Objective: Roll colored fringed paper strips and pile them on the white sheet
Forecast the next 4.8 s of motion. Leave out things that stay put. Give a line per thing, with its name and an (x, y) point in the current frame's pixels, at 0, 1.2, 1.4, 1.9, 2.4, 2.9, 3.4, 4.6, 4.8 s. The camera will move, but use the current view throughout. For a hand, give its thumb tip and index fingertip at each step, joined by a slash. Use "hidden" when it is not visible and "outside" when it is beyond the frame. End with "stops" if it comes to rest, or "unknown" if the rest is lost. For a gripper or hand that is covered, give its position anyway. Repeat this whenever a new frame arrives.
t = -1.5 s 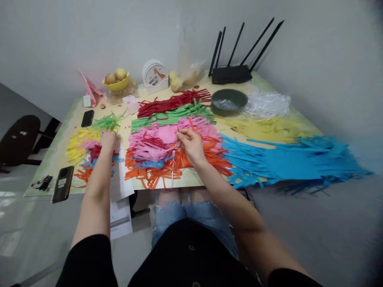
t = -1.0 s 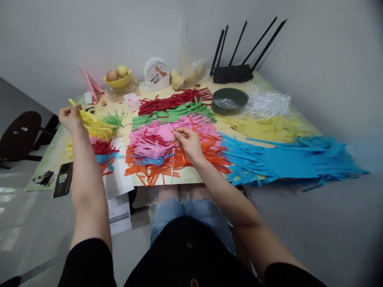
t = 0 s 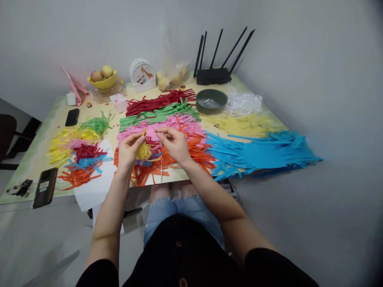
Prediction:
white ribbon garland with colorful tassels: (152, 155) (142, 160) (141, 160) (139, 155) (142, 151) (144, 157) (146, 161) (149, 160) (151, 157)
yellow paper tassel: (143, 150) (142, 153) (143, 153) (142, 151) (145, 147) (146, 156) (149, 159) (150, 160) (153, 158)
green paper tassel: (95, 126) (95, 126) (95, 126) (92, 123) (92, 111) (140, 140) (138, 140) (145, 141) (149, 141)
left hand: (147, 136)/(145, 135) (102, 169)/(104, 172) (91, 179)/(95, 179) (104, 131)/(108, 132) (76, 99)/(83, 108) (151, 138)/(151, 138) (146, 135)/(144, 130) (148, 141)/(151, 139) (151, 147)/(154, 145)
right hand: (156, 134)/(154, 132) (165, 132)/(168, 133) (161, 134)/(164, 135) (157, 135)/(159, 136) (158, 133)/(159, 135) (148, 131)/(148, 131) (153, 135)/(152, 135) (150, 137)/(149, 135) (158, 128)/(161, 132)

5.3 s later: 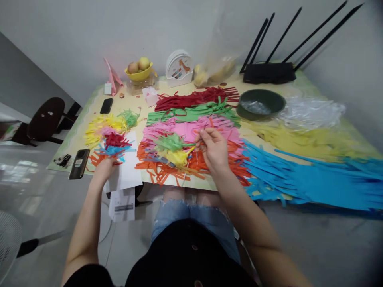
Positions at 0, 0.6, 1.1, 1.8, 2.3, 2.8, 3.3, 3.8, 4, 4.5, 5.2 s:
white ribbon garland with colorful tassels: (170, 151) (170, 154) (172, 161) (177, 160) (171, 161) (171, 156) (172, 165) (176, 165) stops
yellow paper tassel: (176, 157) (176, 159) (175, 164) (179, 162) (175, 162) (180, 160) (177, 168) (181, 166) stops
green paper tassel: (170, 143) (171, 146) (181, 153) (194, 153) (170, 146) (178, 142) hidden hidden hidden hidden hidden
orange paper tassel: (101, 159) (108, 168) (170, 165) (195, 163) (160, 162) (164, 160) (175, 171) hidden hidden hidden hidden
blue paper tassel: (114, 150) (114, 150) (114, 150) (114, 150) (114, 150) (112, 151) (154, 153) (168, 157) (165, 151) (171, 149) (176, 148)
left hand: (119, 162)/(119, 164) (109, 160)/(109, 160) (159, 137)/(156, 130) (174, 142)/(172, 137) (171, 152)/(172, 152) (119, 153)/(121, 151) (155, 153)/(155, 150) (176, 145)/(175, 144) (171, 139)/(169, 133) (172, 138)/(170, 133) (174, 143)/(175, 141)
right hand: (200, 131)/(201, 134) (196, 136)/(196, 137) (179, 143)/(178, 144) (179, 142)/(178, 143) (204, 128)/(204, 130) (198, 134)/(200, 134) (164, 143)/(164, 142) (177, 141)/(176, 140) (181, 138)/(180, 136) (178, 143)/(179, 144) (179, 140)/(179, 136)

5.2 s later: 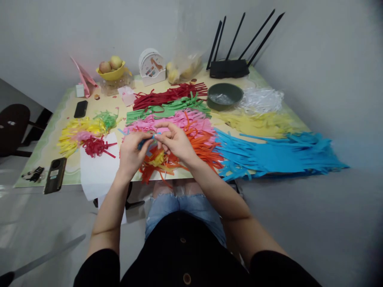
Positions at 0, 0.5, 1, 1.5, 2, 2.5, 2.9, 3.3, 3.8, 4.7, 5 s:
white ribbon garland with colorful tassels: (156, 161) (148, 155) (151, 154) (154, 160) (156, 159) (156, 160) (156, 159) (153, 158) (145, 154) (145, 154) (149, 159)
blue paper tassel: (150, 143) (145, 159) (150, 158) (152, 164) (155, 166) (154, 164) (155, 164) (150, 163) (137, 163) (140, 163) (146, 164)
red paper tassel: (96, 146) (96, 146) (95, 146) (141, 150) (147, 150) (146, 147) (149, 149) (143, 145) (131, 144) (131, 141) (141, 146)
pink paper tassel: (83, 136) (83, 136) (83, 136) (83, 136) (83, 136) (83, 136) (83, 136) (83, 136) (82, 139) (116, 138) (132, 146)
left hand: (151, 140)/(151, 137) (123, 137)/(122, 141) (102, 143)/(99, 142) (147, 145)/(145, 142) (152, 138)/(151, 137) (149, 133)/(147, 129) (151, 137)/(153, 134) (152, 144)/(153, 143) (96, 140)/(98, 141) (117, 130)/(115, 127) (143, 135)/(141, 126)
right hand: (152, 136)/(154, 133) (175, 120)/(179, 123) (162, 128)/(166, 129) (150, 134)/(152, 134) (154, 133)/(154, 132) (153, 135)/(154, 137) (152, 134)/(152, 128) (170, 118)/(172, 124) (172, 120)/(175, 124) (150, 133)/(149, 132) (144, 135)/(142, 136)

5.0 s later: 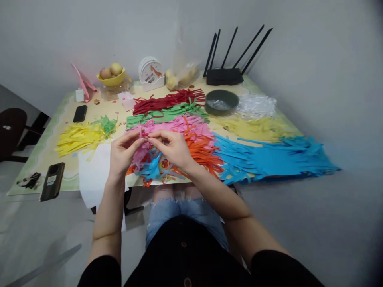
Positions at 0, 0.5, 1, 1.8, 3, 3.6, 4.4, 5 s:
white ribbon garland with colorful tassels: (152, 163) (153, 164) (153, 165) (154, 162) (149, 155) (152, 164) stops
pink paper tassel: (140, 151) (143, 153) (142, 157) (139, 147) (130, 141) (137, 166) (138, 168) (130, 153)
yellow paper tassel: (93, 136) (93, 136) (93, 136) (93, 136) hidden (137, 148) (139, 146) (142, 150)
left hand: (146, 139)/(144, 131) (147, 141)/(145, 134) (146, 141)/(143, 135) (151, 150)/(152, 149) unknown
right hand: (147, 140)/(145, 141) (148, 141)/(148, 143) (146, 142)/(148, 146) (169, 121)/(170, 123) (173, 122)/(174, 122) (140, 135)/(140, 134) (146, 138)/(144, 138) (143, 143)/(147, 142)

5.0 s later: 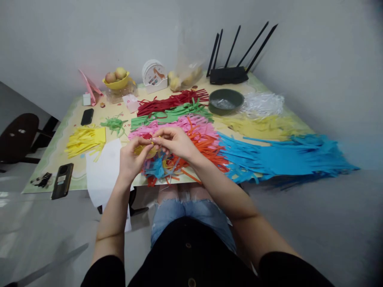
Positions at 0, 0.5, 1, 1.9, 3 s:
white ribbon garland with colorful tassels: (158, 163) (146, 152) (146, 147) (146, 157) (150, 160)
blue paper tassel: (157, 168) (147, 158) (149, 153) (145, 162) (149, 163)
pink paper tassel: (138, 156) (134, 152) (136, 145) hidden hidden
yellow paper tassel: (146, 148) (136, 132) (138, 123) hidden hidden
green paper tassel: (114, 124) (114, 124) (124, 103) (134, 130) hidden
left hand: (153, 145)/(151, 145) (132, 120)/(132, 124) (123, 108)/(122, 108) (136, 130)/(133, 125) (141, 131)/(138, 129)
right hand: (147, 142)/(151, 142) (215, 90)/(216, 95) (177, 109)/(178, 111) (145, 130)/(145, 132) (146, 132)/(144, 121)

